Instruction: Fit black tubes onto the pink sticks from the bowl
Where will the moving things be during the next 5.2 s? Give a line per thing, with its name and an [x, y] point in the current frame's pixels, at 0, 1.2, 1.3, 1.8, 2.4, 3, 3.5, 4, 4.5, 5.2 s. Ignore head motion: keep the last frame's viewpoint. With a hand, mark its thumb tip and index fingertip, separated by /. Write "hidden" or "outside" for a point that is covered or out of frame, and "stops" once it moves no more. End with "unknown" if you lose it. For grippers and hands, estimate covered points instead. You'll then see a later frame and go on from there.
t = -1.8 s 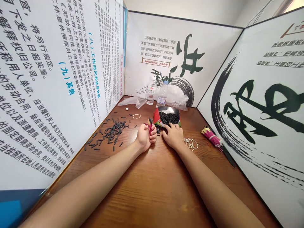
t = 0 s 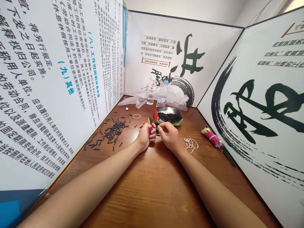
left hand: [153, 124]/[154, 127] [156, 132]/[154, 128] [156, 131]/[154, 128] [157, 133]/[155, 129] [156, 132]/[154, 129] [157, 132]/[153, 129] [158, 130]/[155, 129] [159, 127]/[155, 129] stops
right hand: [160, 128]/[158, 129] [162, 129]/[162, 132] [161, 129]/[161, 132] [161, 128]/[161, 131] [160, 128]/[159, 130] [158, 128]/[156, 132] [160, 127]/[158, 129] [159, 127]/[158, 125] [158, 128]/[158, 126] [164, 131]/[165, 126]

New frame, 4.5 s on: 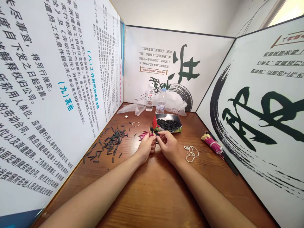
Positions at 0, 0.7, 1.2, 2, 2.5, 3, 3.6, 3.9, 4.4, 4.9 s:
right hand: [157, 137]/[157, 135] [164, 139]/[164, 134] [165, 137]/[167, 130] [164, 138]/[165, 132] [165, 134]/[162, 128] [163, 134]/[160, 134] [163, 136]/[158, 133] [162, 133]/[163, 132] stops

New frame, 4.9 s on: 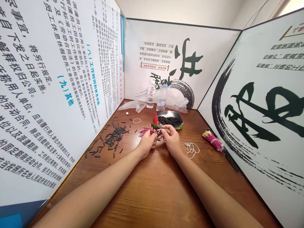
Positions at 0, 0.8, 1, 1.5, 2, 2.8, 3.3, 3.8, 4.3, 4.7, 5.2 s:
left hand: [159, 135]/[157, 133] [158, 133]/[154, 134] [158, 133]/[154, 133] [157, 133]/[153, 134] [157, 135]/[155, 134] [155, 133]/[155, 136] [158, 136]/[156, 136] [159, 135]/[156, 136] [152, 129]/[156, 135] [156, 132]/[156, 135] [159, 132]/[155, 134]
right hand: [161, 129]/[163, 128] [157, 133]/[158, 129] [157, 133]/[157, 130] [165, 135]/[164, 129] [165, 135]/[165, 128] [163, 136]/[162, 128] [165, 135]/[163, 130] [166, 134]/[165, 127] [167, 130]/[165, 122] [165, 131]/[159, 127] [165, 132]/[161, 130]

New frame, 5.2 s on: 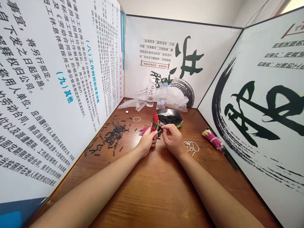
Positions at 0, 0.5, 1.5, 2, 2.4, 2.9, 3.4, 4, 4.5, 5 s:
right hand: [165, 131]/[161, 129] [162, 128]/[163, 127] [162, 127]/[163, 127] [161, 128]/[162, 127] [159, 130]/[161, 127] [158, 131]/[160, 128] [158, 131]/[159, 129] [165, 133]/[165, 126] stops

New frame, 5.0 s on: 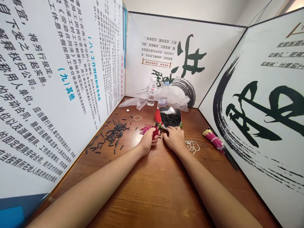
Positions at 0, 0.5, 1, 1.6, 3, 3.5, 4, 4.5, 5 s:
left hand: [156, 130]/[158, 134] [159, 131]/[156, 134] [160, 132]/[156, 131] [163, 131]/[157, 131] [160, 130]/[157, 131] [161, 130]/[156, 131] [161, 130]/[157, 131] [159, 130]/[155, 131] [159, 133]/[156, 132]
right hand: [166, 133]/[165, 130] [166, 133]/[166, 130] [167, 127]/[164, 125] [165, 129]/[163, 126] [160, 130]/[161, 129] [160, 130]/[160, 130] [160, 130]/[159, 130] [162, 130]/[159, 127] [163, 132]/[157, 124]

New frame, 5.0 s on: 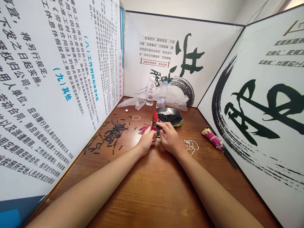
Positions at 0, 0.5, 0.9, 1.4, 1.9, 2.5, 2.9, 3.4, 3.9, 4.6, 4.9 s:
right hand: [162, 131]/[156, 124] [163, 133]/[157, 125] [162, 132]/[157, 126] [161, 131]/[158, 127] [162, 130]/[161, 132] [166, 131]/[166, 127] [163, 133]/[163, 129] [162, 133]/[161, 126] [165, 131]/[164, 124] [166, 127]/[162, 126] [164, 128]/[160, 126]

